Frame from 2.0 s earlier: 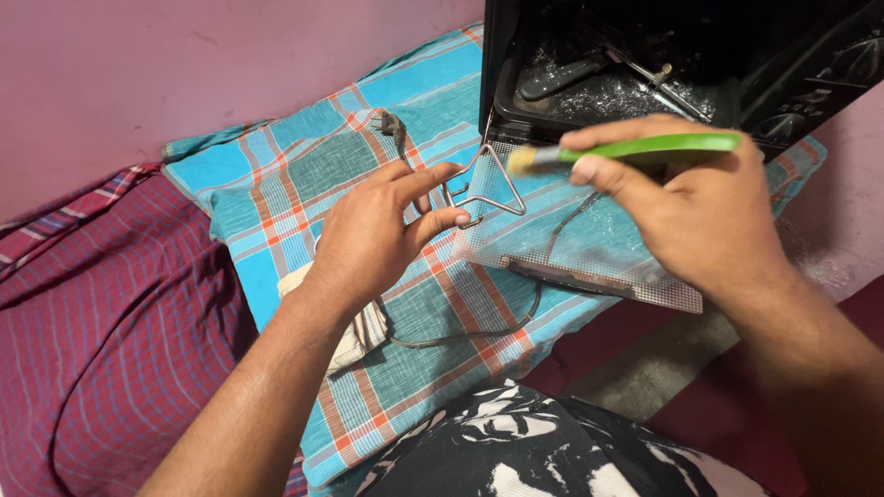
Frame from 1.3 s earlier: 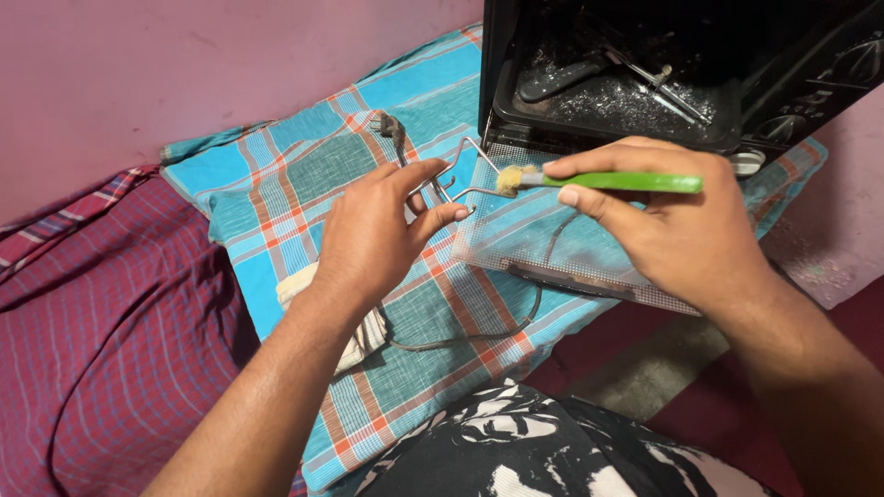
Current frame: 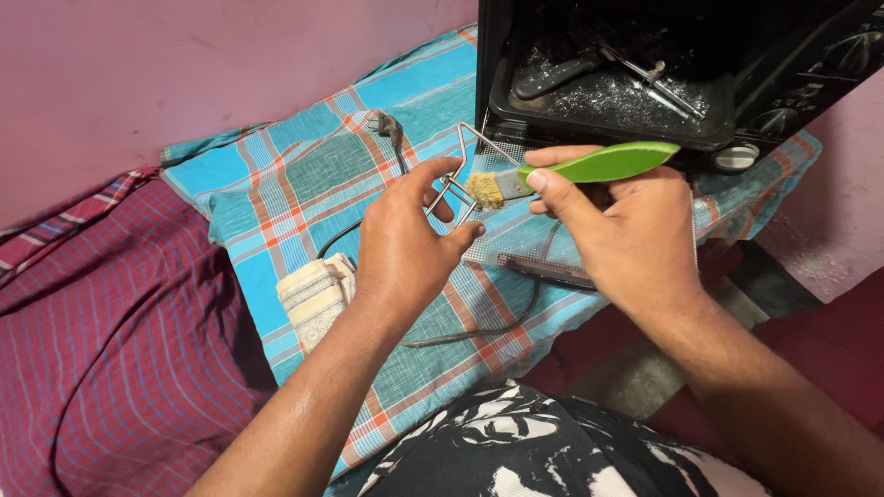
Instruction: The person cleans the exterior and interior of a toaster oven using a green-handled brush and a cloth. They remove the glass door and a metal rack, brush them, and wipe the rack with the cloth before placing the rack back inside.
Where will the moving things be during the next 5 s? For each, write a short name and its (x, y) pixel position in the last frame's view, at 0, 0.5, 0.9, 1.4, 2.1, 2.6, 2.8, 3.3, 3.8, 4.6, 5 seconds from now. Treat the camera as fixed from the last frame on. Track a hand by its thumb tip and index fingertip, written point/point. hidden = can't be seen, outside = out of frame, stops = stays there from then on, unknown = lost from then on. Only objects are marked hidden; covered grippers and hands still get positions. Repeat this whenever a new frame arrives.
green-handled brush: (573, 171) (602, 162) (590, 169) (583, 173) (594, 171) (620, 160) (604, 162) (595, 166) (611, 158) (594, 170) (593, 170)
metal wire rack handle: (442, 207) (438, 205) (439, 203) (439, 203) (445, 206) (455, 216) (461, 218) (471, 216) (469, 209) (467, 205) (463, 199)
left hand: (478, 232)/(456, 167) (465, 226)/(445, 169) (472, 219)/(445, 160) (473, 205)/(440, 158) (472, 200)/(440, 158) (478, 200)/(435, 163) (471, 190)/(451, 151) (465, 179)/(471, 147) (479, 186)/(427, 138) (470, 170)/(489, 179) (458, 158)/(488, 180)
right hand: (538, 176)/(531, 158) (569, 167)/(564, 143) (552, 171)/(545, 148) (550, 178)/(543, 157) (562, 168)/(551, 158) (586, 153)/(575, 144) (569, 159)/(561, 141) (558, 163)/(552, 143) (574, 153)/(568, 135) (557, 171)/(552, 144) (556, 171)/(551, 147)

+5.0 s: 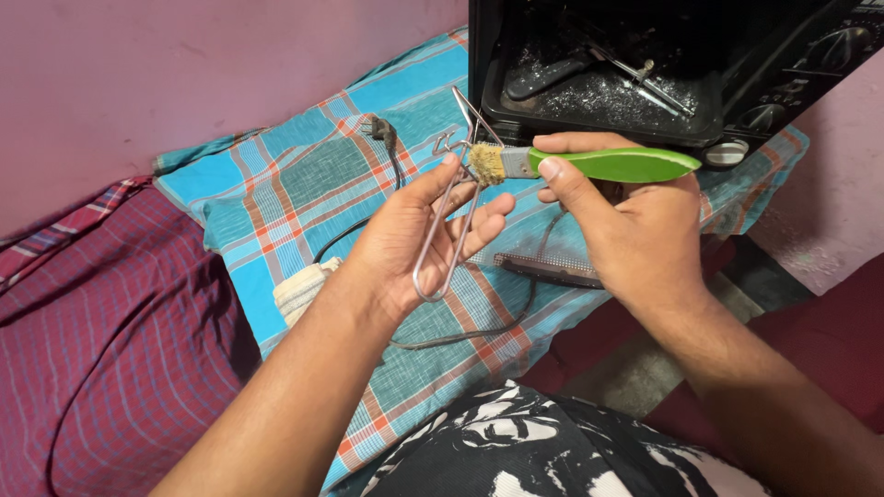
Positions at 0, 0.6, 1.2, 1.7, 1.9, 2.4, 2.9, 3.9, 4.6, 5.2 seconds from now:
green-handled brush: (584, 164) (559, 192) (578, 205) (529, 223) (486, 259) (455, 281) (466, 283) (477, 325) stops
metal wire rack handle: (456, 196) (444, 151) (428, 141) (396, 204) (376, 248) (359, 286) (361, 294) (344, 325) (376, 303) (445, 258)
folded cream patterned cloth: (309, 297) (309, 297) (309, 297) (309, 297) (309, 297) (309, 297) (309, 297) (334, 312) (369, 302) (496, 289)
left hand: (450, 154)/(481, 176) (430, 113)/(454, 130) (418, 114)/(421, 124) (395, 174)/(379, 170) (377, 222)/(354, 213) (356, 261)/(337, 254) (359, 269)/(326, 260) (337, 304)/(327, 287) (374, 269)/(363, 253) (445, 215)/(440, 224)
right hand: (548, 167)/(543, 142) (526, 205)/(507, 186) (541, 209)/(521, 195) (519, 216)/(517, 214) (505, 236)/(496, 243) (494, 269)/(484, 266) (509, 277)/(503, 282) (374, 312)/(389, 290) (397, 296)/(394, 277) (530, 271)/(532, 238)

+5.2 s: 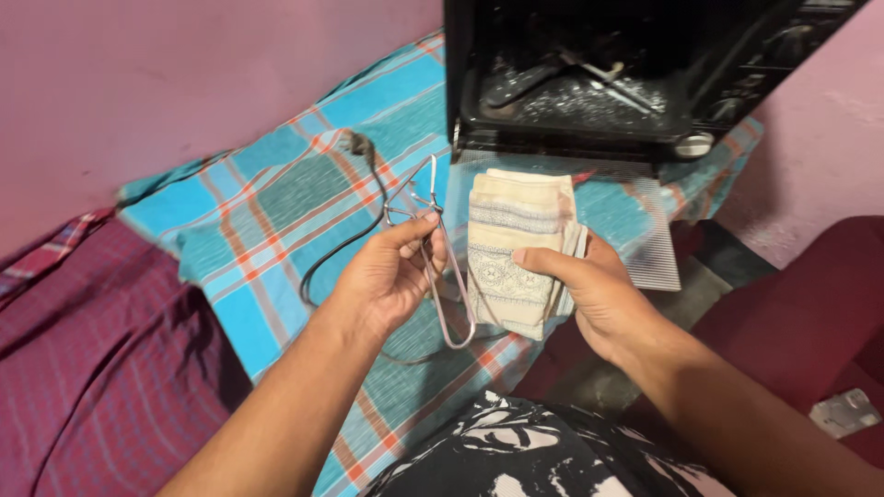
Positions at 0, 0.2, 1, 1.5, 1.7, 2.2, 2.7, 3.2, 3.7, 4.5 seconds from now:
metal wire rack handle: (437, 253) (449, 237) (482, 238) (502, 185) (500, 169) (503, 198) (475, 163) (490, 197) (497, 212) (500, 221)
folded cream patterned cloth: (522, 253) (564, 247) (652, 154) (653, 134) (681, 150) (637, 153) (625, 204) (669, 142) (656, 165) (666, 204)
left hand: (434, 210)/(429, 219) (455, 211)/(458, 208) (466, 146)/(483, 164) (493, 90)/(522, 111) (477, 99)/(506, 115) (498, 106)/(531, 137) (455, 76)/(481, 97) (493, 108)/(530, 120) (511, 129)/(540, 135) (521, 150)/(548, 161)
right hand: (524, 256)/(520, 227) (548, 262)/(536, 228) (554, 242)/(597, 175) (552, 250)/(551, 181) (553, 262)/(553, 194) (553, 253)/(552, 163) (557, 275)/(539, 199) (547, 181)/(565, 129) (550, 173)/(556, 140) (572, 179)/(563, 156)

